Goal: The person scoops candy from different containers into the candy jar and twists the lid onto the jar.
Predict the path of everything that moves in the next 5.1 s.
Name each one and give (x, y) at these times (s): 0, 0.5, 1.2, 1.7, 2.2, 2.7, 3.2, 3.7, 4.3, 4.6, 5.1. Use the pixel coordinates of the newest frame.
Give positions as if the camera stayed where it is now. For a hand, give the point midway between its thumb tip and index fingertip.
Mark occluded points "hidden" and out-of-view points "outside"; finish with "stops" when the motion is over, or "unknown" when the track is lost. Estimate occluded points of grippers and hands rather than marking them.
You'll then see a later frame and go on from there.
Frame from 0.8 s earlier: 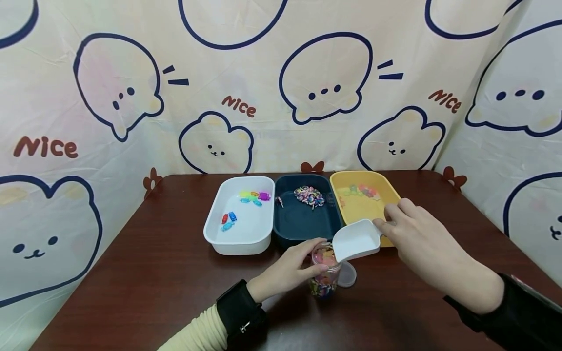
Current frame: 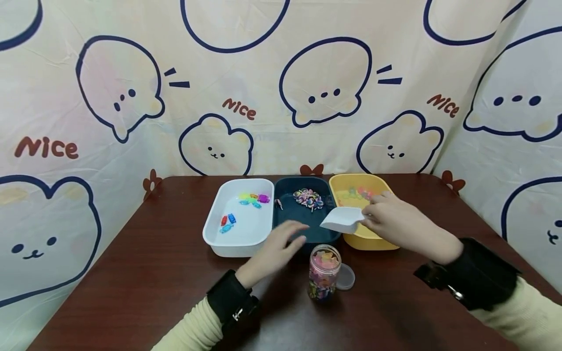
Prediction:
white plastic scoop: (346, 219) (323, 209) (302, 199) (301, 202) (345, 224) (351, 239) (361, 233) (358, 233) (352, 256) (351, 259) (370, 218)
rainbow swirl lollipop: hidden hidden hidden (296, 200) (331, 225) (329, 252) (323, 255) stops
left hand: (315, 232) (288, 218) (286, 219) (287, 218) (318, 233) (335, 256) stops

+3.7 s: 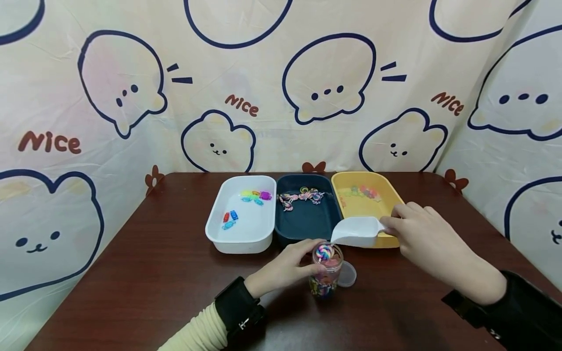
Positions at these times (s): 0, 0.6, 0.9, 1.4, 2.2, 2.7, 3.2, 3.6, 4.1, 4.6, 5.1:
white plastic scoop: (361, 231) (355, 254) (354, 258) (374, 216) (368, 224) (373, 225) stops
translucent round jar lid: (346, 275) (346, 275) (346, 275) (346, 275) (346, 275) (346, 275) (338, 267) (330, 259) stops
right hand: (394, 231) (390, 260) (389, 263) (401, 230) (389, 233) (369, 260) unknown

